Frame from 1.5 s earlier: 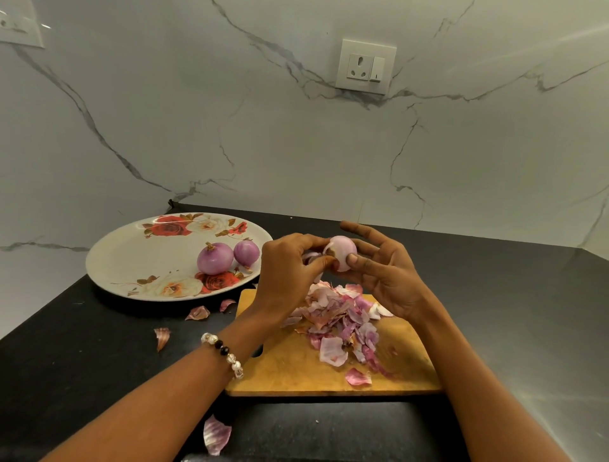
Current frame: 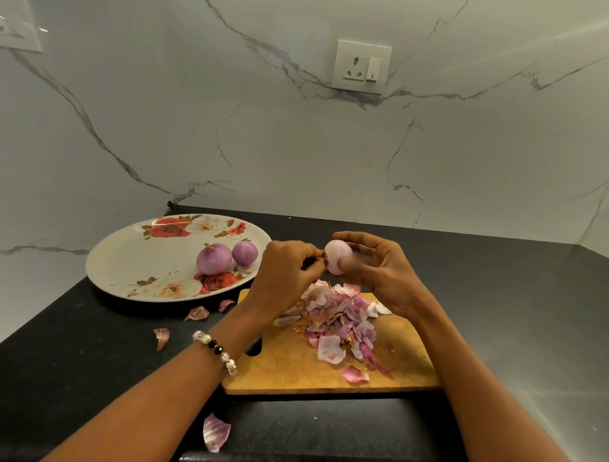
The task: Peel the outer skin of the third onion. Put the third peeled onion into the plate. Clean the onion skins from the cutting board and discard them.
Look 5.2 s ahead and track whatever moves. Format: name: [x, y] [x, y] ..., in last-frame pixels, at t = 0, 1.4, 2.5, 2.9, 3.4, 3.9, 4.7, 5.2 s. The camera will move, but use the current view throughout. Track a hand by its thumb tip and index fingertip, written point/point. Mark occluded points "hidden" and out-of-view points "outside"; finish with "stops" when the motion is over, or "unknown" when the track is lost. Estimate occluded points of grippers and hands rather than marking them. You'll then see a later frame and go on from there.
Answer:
pale pink onion: [338, 256] [336, 253] [214, 271] stops
wooden cutting board: [331, 347] [331, 347] [331, 347] [331, 347] [341, 334] [349, 272] [346, 266] [399, 240]
pile of onion skins: [337, 320] [337, 320] [337, 320] [337, 320] [337, 320] [346, 321] [342, 343] [342, 343]
left hand: [328, 258]/[324, 250] [307, 249]/[308, 253] [135, 283]/[139, 286] [230, 317]/[231, 312] [257, 309]/[246, 290] [269, 260]/[263, 227] [248, 255]/[244, 215] [293, 209]/[285, 194]
right hand: [341, 262]/[337, 238] [345, 253]/[336, 241] [187, 282]/[216, 253] [356, 272]/[361, 282] [418, 329]/[426, 309] [428, 289]/[433, 258] [420, 279]/[435, 251] [486, 279]/[493, 255]

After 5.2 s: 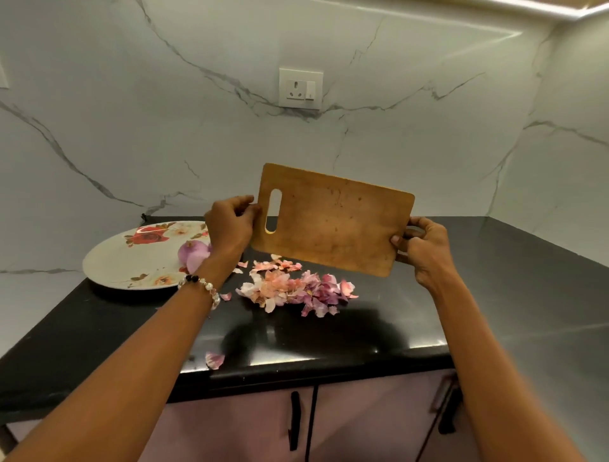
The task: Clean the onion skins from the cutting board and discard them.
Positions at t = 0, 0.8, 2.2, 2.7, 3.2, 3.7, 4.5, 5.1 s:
wooden cutting board: [332, 219] [417, 282] stops
pile of onion skins: [297, 291] [297, 291] [276, 285] [275, 296] [276, 291] [285, 287] [262, 259] outside
left hand: [255, 205]/[248, 195] [390, 283]/[383, 275] [269, 277]/[238, 276] [238, 276]/[239, 294] [208, 294]/[186, 303] [273, 253]/[258, 262] [237, 243]/[256, 237] outside
right hand: [395, 241]/[398, 223] [435, 309]/[449, 314] [276, 261]/[277, 264] [243, 276]/[235, 270] [274, 245]/[269, 261] [286, 254]/[276, 264] [271, 241]/[259, 240] outside

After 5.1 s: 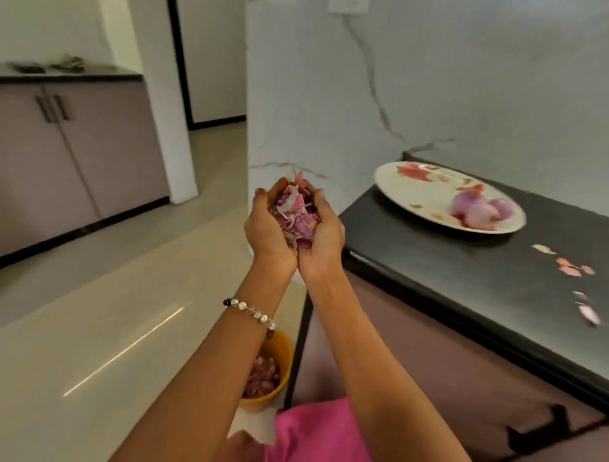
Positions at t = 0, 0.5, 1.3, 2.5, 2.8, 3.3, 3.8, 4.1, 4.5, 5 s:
pile of onion skins: [295, 212] [245, 307] [251, 377] stops
small onion skin scraps: [571, 270] [571, 270] [571, 270] [571, 270] [571, 270] [571, 270] [563, 269] [535, 256] [545, 292] [545, 326]
left hand: [267, 192]/[292, 187] [218, 291]/[236, 287] [244, 337]/[240, 334] [242, 323]/[241, 332] [242, 297]/[239, 296] [364, 180]/[372, 190] [525, 236]/[533, 249] [512, 223]/[520, 238] [590, 348]/outside [555, 374]/outside

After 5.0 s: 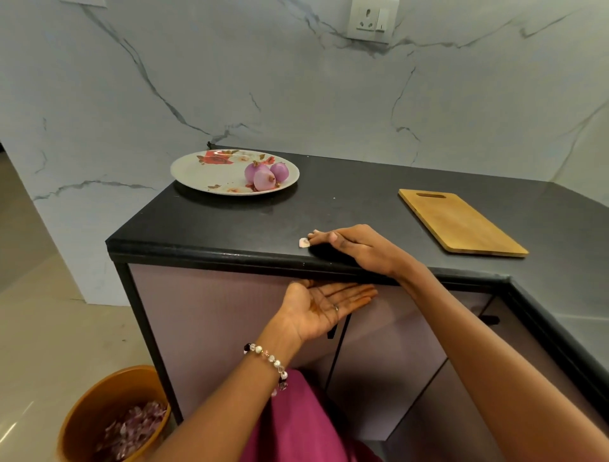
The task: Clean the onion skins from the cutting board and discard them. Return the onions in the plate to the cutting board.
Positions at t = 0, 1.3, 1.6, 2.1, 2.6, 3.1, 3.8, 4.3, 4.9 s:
wooden cutting board: [459, 221] [459, 221] [459, 221] [459, 221] [459, 221] [459, 221] [459, 221] [458, 219] [367, 218]
small onion skin scraps: [306, 241] [298, 304] [177, 351] [82, 395] hidden hidden hidden hidden hidden
left hand: [325, 271]/[361, 287] [300, 287]/[320, 281] [187, 334]/[185, 331] [63, 394]/[88, 385] [91, 394]/[92, 399] [96, 395]/[80, 387] [118, 184]/[132, 192] [359, 203]/[359, 203] [332, 194]/[313, 192]
right hand: [328, 236]/[312, 241] [323, 254]/[300, 264] [255, 302]/[240, 309] [104, 374]/[90, 382] [111, 382]/[107, 386] [100, 384]/[94, 387] [185, 217]/[172, 205] [439, 218]/[472, 235] [412, 253]/[398, 225]

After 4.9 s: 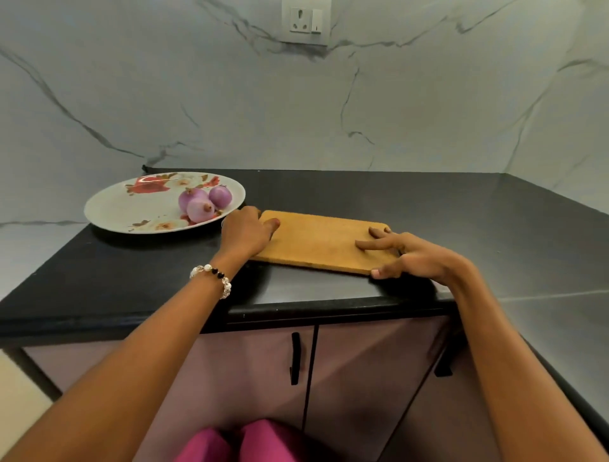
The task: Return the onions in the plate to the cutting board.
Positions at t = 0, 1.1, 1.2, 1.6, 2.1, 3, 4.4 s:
pale pink onion: [201, 210] [201, 210] [201, 210] [201, 210] [201, 210] [201, 210] [315, 226]
large purple onion: [191, 199] [191, 199] [191, 199] [190, 199] [229, 184] [297, 237] [297, 237]
small purple onion: [220, 196] [220, 196] [220, 196] [218, 195] [292, 189] [335, 237] [335, 237]
left hand: [278, 219]/[258, 217] [177, 195]/[165, 184] [171, 199]/[169, 174] [192, 209]/[198, 179] [240, 187]/[228, 167] [271, 198]/[261, 187] [232, 189]/[234, 186]
right hand: [371, 278]/[354, 246] [241, 192]/[249, 194] [226, 191]/[232, 182] [222, 198]/[213, 185] [282, 201]/[288, 181] [311, 201]/[316, 184] [299, 213]/[306, 210]

